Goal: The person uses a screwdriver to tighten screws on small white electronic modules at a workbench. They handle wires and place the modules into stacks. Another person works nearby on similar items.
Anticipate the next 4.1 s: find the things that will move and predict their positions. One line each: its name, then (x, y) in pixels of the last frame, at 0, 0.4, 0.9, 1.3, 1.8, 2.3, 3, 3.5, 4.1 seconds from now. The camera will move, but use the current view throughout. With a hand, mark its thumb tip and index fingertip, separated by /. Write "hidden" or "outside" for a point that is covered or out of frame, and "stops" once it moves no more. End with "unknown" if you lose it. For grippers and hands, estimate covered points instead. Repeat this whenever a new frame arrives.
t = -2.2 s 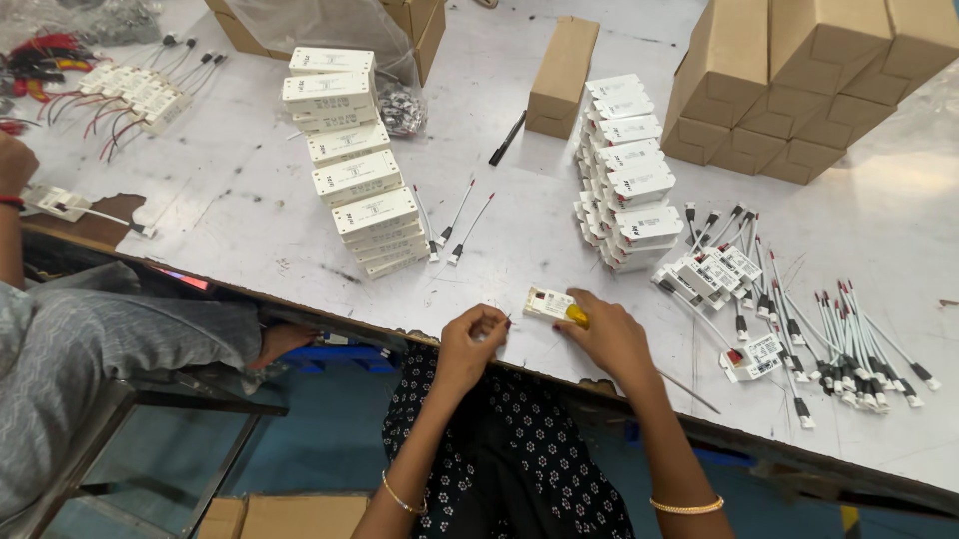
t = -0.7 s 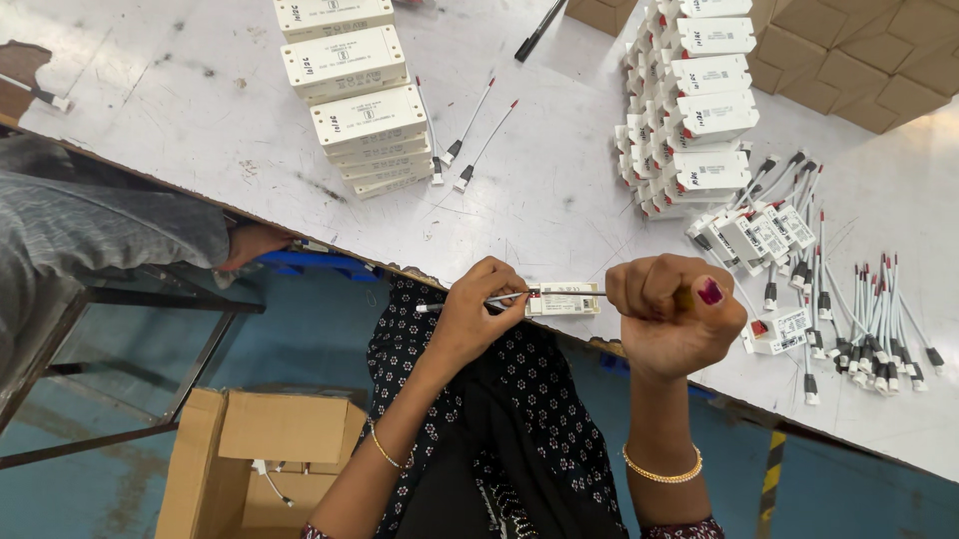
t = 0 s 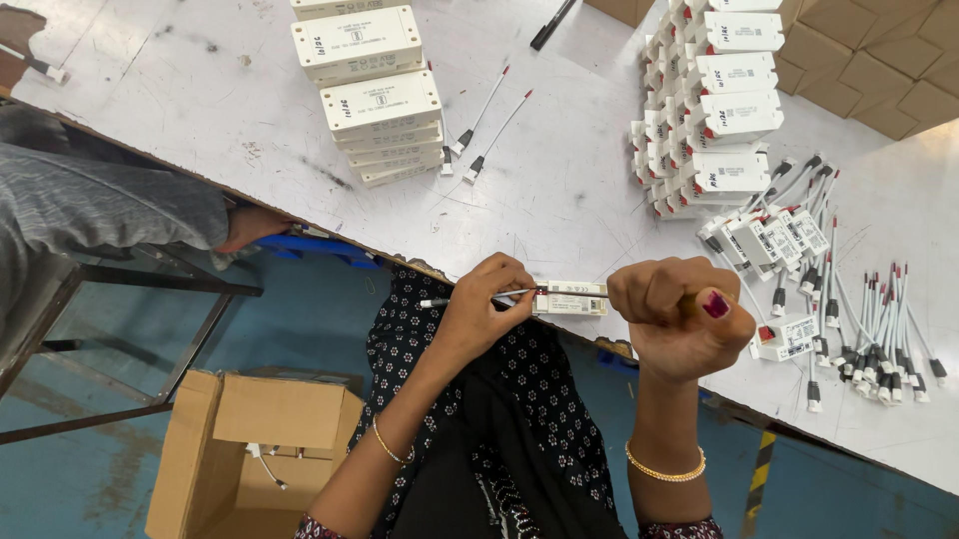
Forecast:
yellow-handled screwdriver: (611, 295) (595, 296) (597, 308) (590, 305) (599, 301) (623, 386) (622, 357) (618, 372) (650, 416)
white electronic module: (571, 298) (564, 297) (562, 304) (560, 302) (567, 301) (574, 346) (579, 329) (589, 351) (598, 376)
short white cable with connector: (477, 298) (470, 296) (462, 296) (466, 310) (476, 315) (486, 368) (494, 351) (498, 369) (512, 396)
left hand: (533, 296)/(530, 290) (527, 297)/(525, 287) (527, 307)/(524, 296) (525, 295)/(521, 296) (532, 288)/(526, 287) (536, 344)/(531, 339) (542, 328)/(537, 321) (554, 348)/(546, 342) (579, 374)/(574, 367)
right hand: (718, 297)/(689, 321) (684, 305)/(678, 318) (687, 316)/(671, 334) (680, 309)/(665, 329) (683, 300)/(669, 321) (731, 410)/(695, 416) (720, 386)/(697, 391) (683, 363)/(676, 386) (702, 422)/(693, 435)

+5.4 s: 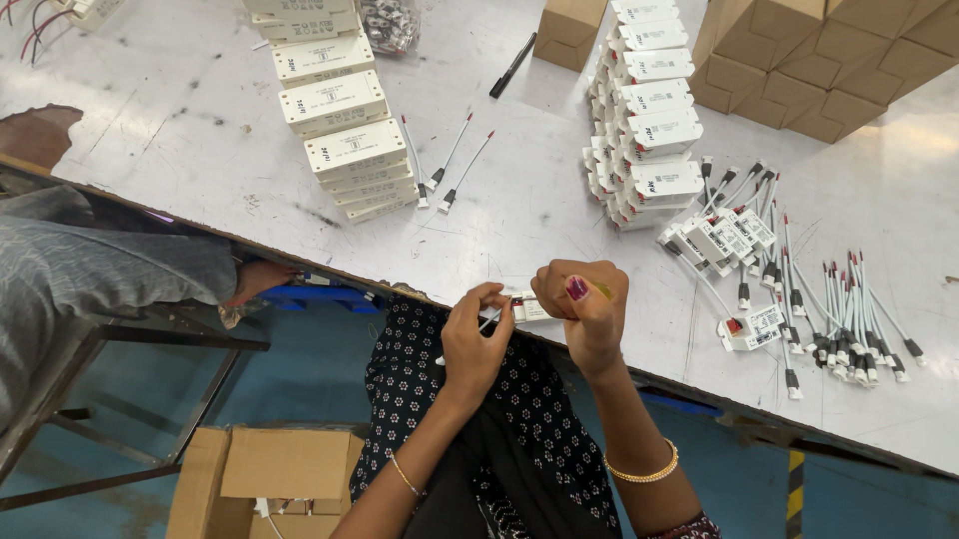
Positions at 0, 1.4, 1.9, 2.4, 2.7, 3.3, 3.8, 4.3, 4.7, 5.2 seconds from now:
yellow-handled screwdriver: (551, 295) (550, 299) (551, 304) (555, 302) (557, 310) (560, 332) (572, 339) (594, 331) (597, 310) (594, 292)
white electronic module: (527, 307) (533, 305) (534, 311) (537, 307) (532, 305) (534, 319) (539, 331) (556, 326) (559, 308) (555, 292)
short white cable with connector: (478, 329) (469, 329) (489, 320) (492, 317) (492, 326) (491, 345) (490, 363) (476, 363) (476, 341) (479, 321)
left hand: (508, 306)/(497, 287) (510, 305)/(510, 297) (507, 311)/(511, 302) (509, 309)/(510, 301) (505, 314)/(504, 305) (510, 330)/(508, 320) (507, 348)/(516, 324) (518, 340)/(527, 322) (523, 321)/(534, 305) (527, 300)/(520, 296)
right hand: (573, 282)/(583, 315) (588, 284)/(591, 314) (593, 289)/(594, 322) (598, 290)/(598, 322) (603, 298)/(600, 328) (603, 319)/(600, 348) (619, 329)/(616, 356) (642, 314)/(636, 346) (645, 292)/(637, 325) (646, 275)/(635, 309)

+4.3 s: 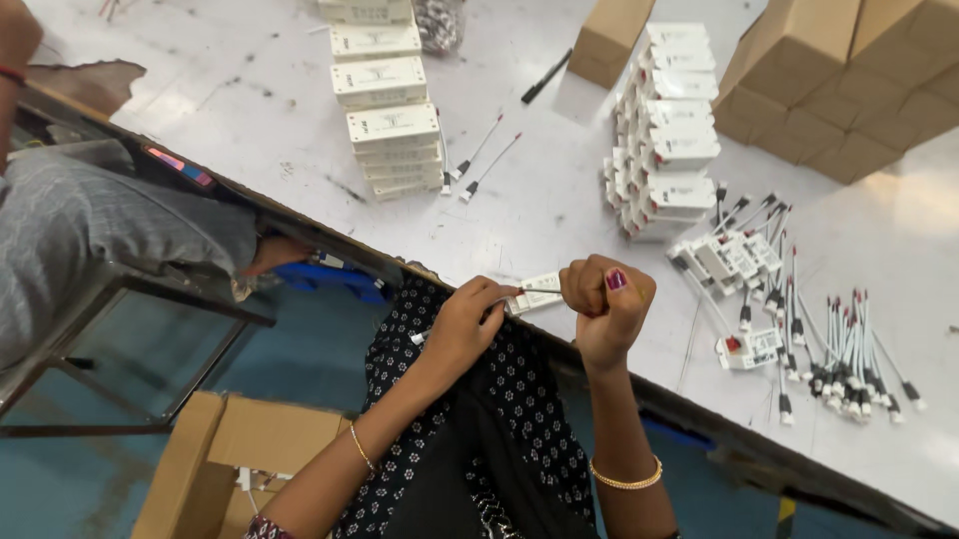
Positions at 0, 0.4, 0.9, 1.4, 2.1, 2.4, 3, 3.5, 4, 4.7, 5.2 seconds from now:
yellow-handled screwdriver: (568, 290) (573, 271) (573, 256) (574, 250) (586, 208) (595, 199) (606, 230) (571, 305) (583, 257) (585, 267) (587, 283)
white electronic module: (536, 292) (536, 286) (538, 282) (539, 292) (544, 289) (548, 289) (555, 300) (535, 289) (304, 168) outside outside
short white cable with connector: (457, 320) (456, 307) (462, 297) (460, 276) (460, 254) (458, 254) (459, 276) (444, 290) (361, 192) (235, 41) (235, 41)
left hand: (500, 308)/(512, 292) (508, 290)/(520, 277) (515, 274)/(509, 270) (515, 269)/(510, 263) (521, 236)/(517, 234) (527, 232)/(520, 233) (518, 261)/(519, 256) (500, 286)/(502, 267) (235, 164)/(244, 172) outside (376, 17)/outside
right hand: (613, 275)/(606, 311) (618, 256)/(610, 292) (621, 241)/(610, 277) (617, 236)/(607, 274) (639, 193)/(629, 233) (652, 179)/(642, 221) (681, 202)/(650, 248) (538, 293)/(549, 253) (559, 239)/(567, 220) (570, 260)/(574, 251) (570, 274)/(572, 269)

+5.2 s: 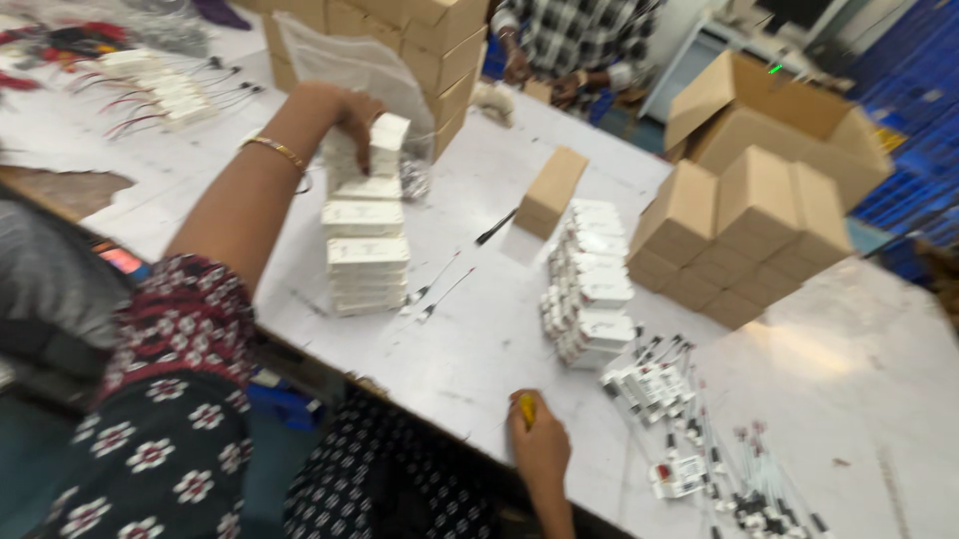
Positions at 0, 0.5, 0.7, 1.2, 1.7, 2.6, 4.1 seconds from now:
yellow-handled screwdriver: (529, 412) (556, 399) (591, 378) (590, 397) (593, 444) (579, 447) (565, 425)
short white cable with connector: (447, 295) (447, 295) (447, 295) (447, 295) (447, 295) (447, 295) (495, 404)
bunch of white electronic modules: (378, 144) (449, 114) (504, 257) (529, 371) (472, 344) (503, 371) (487, 346)
left hand: (373, 185)/(401, 107) (460, 155)/(456, 106) (502, 259)/(509, 251) (514, 350)/(527, 353) (485, 350)/(477, 351) (491, 351)/(461, 340) (503, 376)/(506, 367)
right hand: (515, 402)/(516, 398) (535, 381)/(532, 380) (561, 366)/(565, 343) (556, 393)/(575, 375) (522, 398)/(573, 395) (509, 389)/(564, 397) (532, 414)/(524, 407)

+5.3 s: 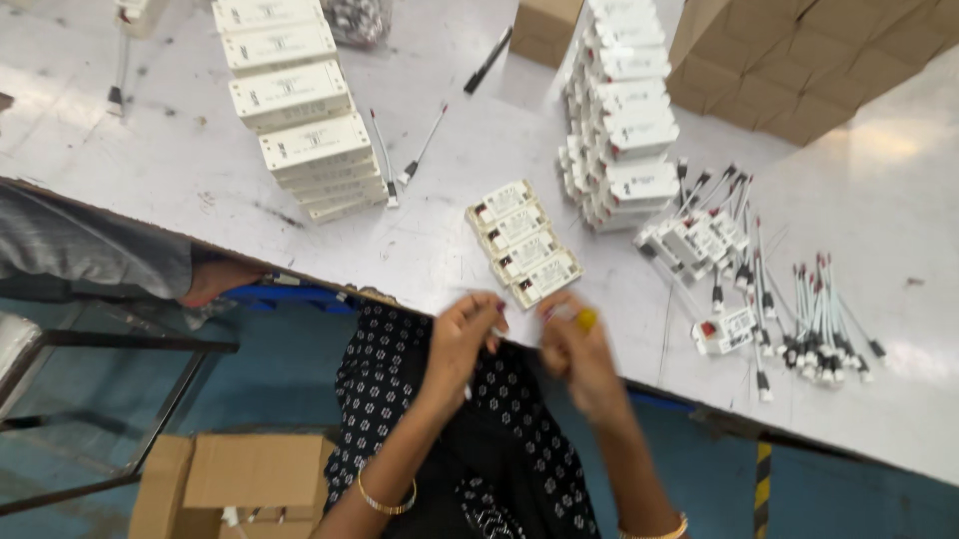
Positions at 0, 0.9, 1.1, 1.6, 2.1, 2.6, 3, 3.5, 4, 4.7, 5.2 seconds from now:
yellow-handled screwdriver: (587, 325) (628, 302) (597, 292) (575, 293) (582, 296) (594, 298) (581, 327) (589, 293) (611, 309) (588, 316) (593, 302)
short white cable with connector: (482, 347) (461, 321) (462, 321) (456, 323) (460, 321) (473, 318) (460, 332) (460, 319) (474, 346) (470, 335) (471, 336)
white electronic module: (545, 279) (545, 279) (545, 279) (528, 288) (535, 287) (545, 282) (537, 320) (536, 308) (543, 322) stops
left hand: (498, 310)/(504, 310) (497, 308)/(495, 302) (497, 305)/(496, 298) (499, 306)/(496, 299) (509, 302)/(503, 298) (524, 302)/(517, 302) (508, 317)/(505, 313) (513, 305)/(509, 306) (518, 316)/(513, 318) stops
right hand: (552, 313)/(545, 313) (811, 308)/(696, 329) (725, 280)/(648, 318) (667, 275)/(627, 316) (670, 276)/(634, 317) (681, 284)/(644, 319) (667, 308)/(629, 338) (680, 257)/(644, 301) (723, 280)/(670, 320) (673, 291)/(641, 331) (676, 262)/(642, 304)

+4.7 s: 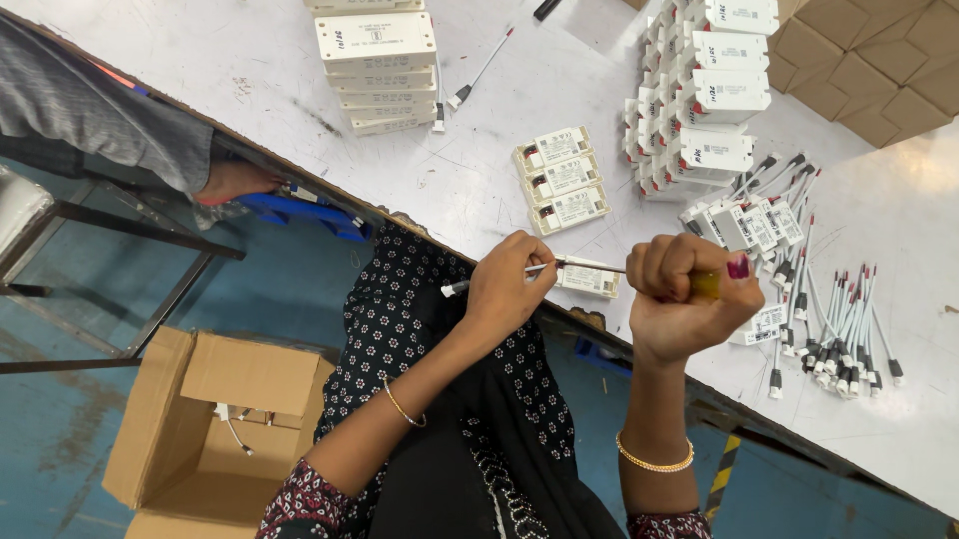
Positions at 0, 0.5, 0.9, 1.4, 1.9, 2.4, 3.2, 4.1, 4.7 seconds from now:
short white cable with connector: (498, 277) (498, 278) (502, 280) (517, 273) (506, 279) (513, 291) (507, 282) (508, 296) (512, 282)
right hand: (743, 262)/(690, 299) (750, 233)/(695, 272) (748, 236)/(694, 271) (741, 230)/(691, 264) (742, 238)/(694, 272) (732, 235)/(681, 274) (734, 236)/(684, 277) (708, 241)/(671, 285) (701, 248)/(669, 288)

